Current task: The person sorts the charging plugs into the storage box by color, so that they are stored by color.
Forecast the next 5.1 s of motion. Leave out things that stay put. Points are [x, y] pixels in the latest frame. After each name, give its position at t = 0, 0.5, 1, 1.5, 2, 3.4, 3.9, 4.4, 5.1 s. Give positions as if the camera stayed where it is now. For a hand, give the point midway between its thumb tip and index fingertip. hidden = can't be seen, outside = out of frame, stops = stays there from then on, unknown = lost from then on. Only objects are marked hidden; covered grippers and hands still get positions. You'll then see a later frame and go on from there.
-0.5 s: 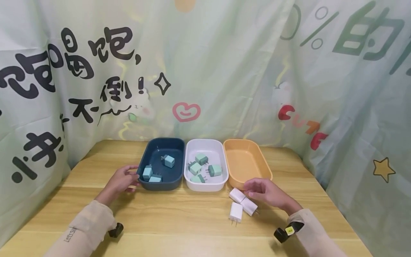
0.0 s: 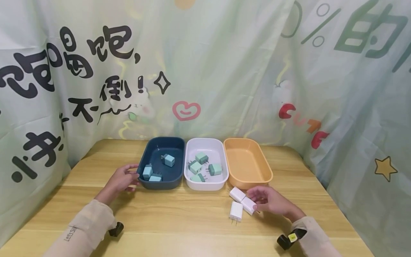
white charging plug: [249, 206] [249, 206] [249, 206] [250, 205] [252, 201] [251, 182] [250, 174] [247, 167] [242, 158]
right hand: [254, 202] [252, 208] [253, 209] [252, 208] [256, 203] [258, 183] [257, 177] [254, 167] [249, 158]

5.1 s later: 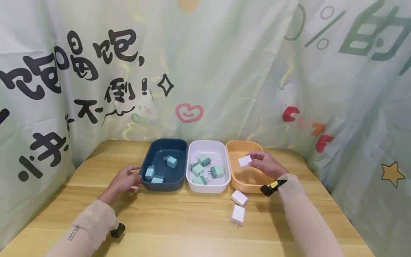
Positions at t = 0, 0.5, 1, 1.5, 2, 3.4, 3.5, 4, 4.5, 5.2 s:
white charging plug: [245, 161] [243, 161] [241, 161] [236, 164] stops
white charging plug: [238, 215] [238, 215] [238, 215] [238, 215] [238, 215] [238, 215] [238, 215] [239, 214] [241, 199] [245, 176]
right hand: [252, 161] [250, 158] [250, 156] [252, 156] [257, 169] [245, 217] [243, 218] [244, 217] [245, 200] [251, 178]

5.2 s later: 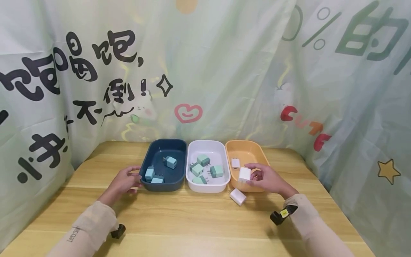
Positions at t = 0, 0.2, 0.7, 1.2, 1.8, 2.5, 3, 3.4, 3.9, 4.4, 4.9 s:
white charging plug: [245, 175] [245, 171] [244, 163] [244, 158] [244, 157] [243, 159] [243, 159] [247, 161] [248, 165] stops
right hand: [251, 177] [251, 174] [250, 165] [249, 161] [250, 159] [249, 161] [249, 161] [254, 161] [262, 157] [272, 159] [270, 164]

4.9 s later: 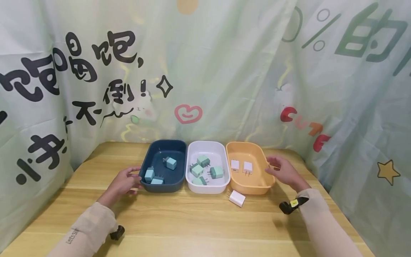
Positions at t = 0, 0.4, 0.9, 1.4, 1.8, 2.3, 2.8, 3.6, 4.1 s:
white charging plug: [237, 198] [237, 198] [237, 198] [237, 198] [234, 205] [235, 207] [238, 189] [239, 171] hidden
right hand: [270, 164] [266, 173] [256, 188] [243, 201] [237, 207] [239, 209] [243, 193] [245, 175] unknown

